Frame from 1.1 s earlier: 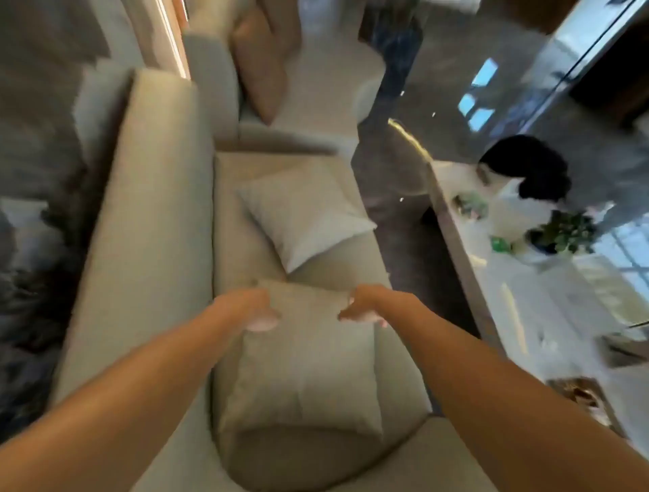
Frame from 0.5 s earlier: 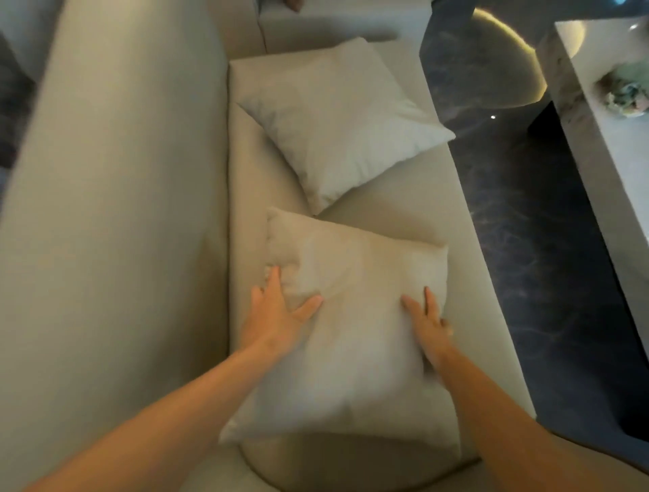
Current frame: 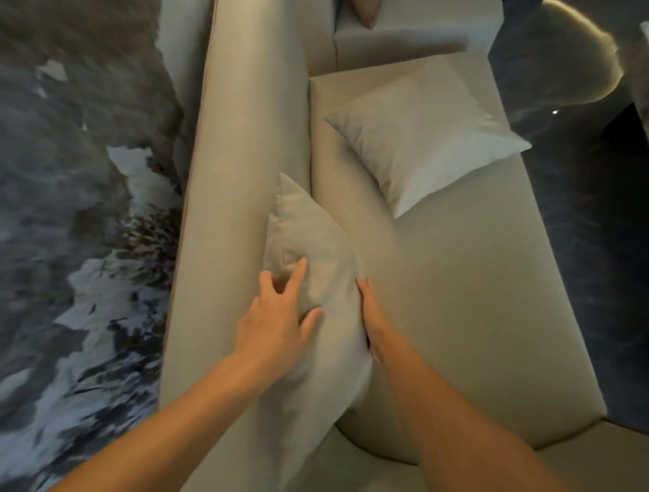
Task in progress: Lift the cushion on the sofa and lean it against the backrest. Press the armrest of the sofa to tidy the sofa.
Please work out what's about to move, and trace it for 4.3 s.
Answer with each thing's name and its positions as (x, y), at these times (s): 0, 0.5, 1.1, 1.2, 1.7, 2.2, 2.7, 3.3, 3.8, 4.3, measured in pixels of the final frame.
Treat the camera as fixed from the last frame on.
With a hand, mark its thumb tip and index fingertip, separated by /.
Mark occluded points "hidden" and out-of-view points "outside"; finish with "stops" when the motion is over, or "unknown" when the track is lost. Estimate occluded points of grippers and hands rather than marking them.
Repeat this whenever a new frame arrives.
light grey square cushion: (316, 325) (323, 274) stops
light grey square cushion: (421, 132) (421, 132) (414, 136) (416, 132) (313, 77) (314, 100) (310, 84) stops
beige curved sofa section: (396, 284) (396, 284) (396, 284) (396, 284) (396, 284) (396, 284) (396, 284) (396, 284) (405, 363) (396, 360)
left hand: (322, 307)/(302, 256) (382, 208)/(370, 207) (400, 165)/(391, 175) (398, 162)/(392, 169) (312, 90)/(301, 92) (285, 146)/(287, 144) (270, 462)/(250, 412) outside outside outside
right hand: (356, 279)/(354, 280) (422, 209)/(416, 217) (423, 171)/(452, 171) (423, 170)/(451, 170) (329, 122)/(317, 135) (336, 193)/(329, 195) outside/(368, 484) outside outside outside

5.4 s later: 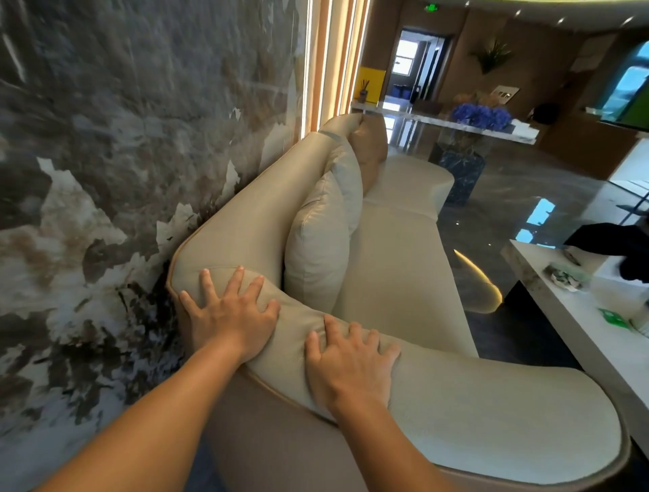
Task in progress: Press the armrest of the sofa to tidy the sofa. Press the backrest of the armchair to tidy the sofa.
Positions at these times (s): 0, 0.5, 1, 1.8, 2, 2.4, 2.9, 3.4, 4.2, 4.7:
left hand: (276, 296)/(259, 273) (272, 317)/(273, 294) unknown
right hand: (316, 330)/(328, 315) (320, 363)/(333, 331) unknown

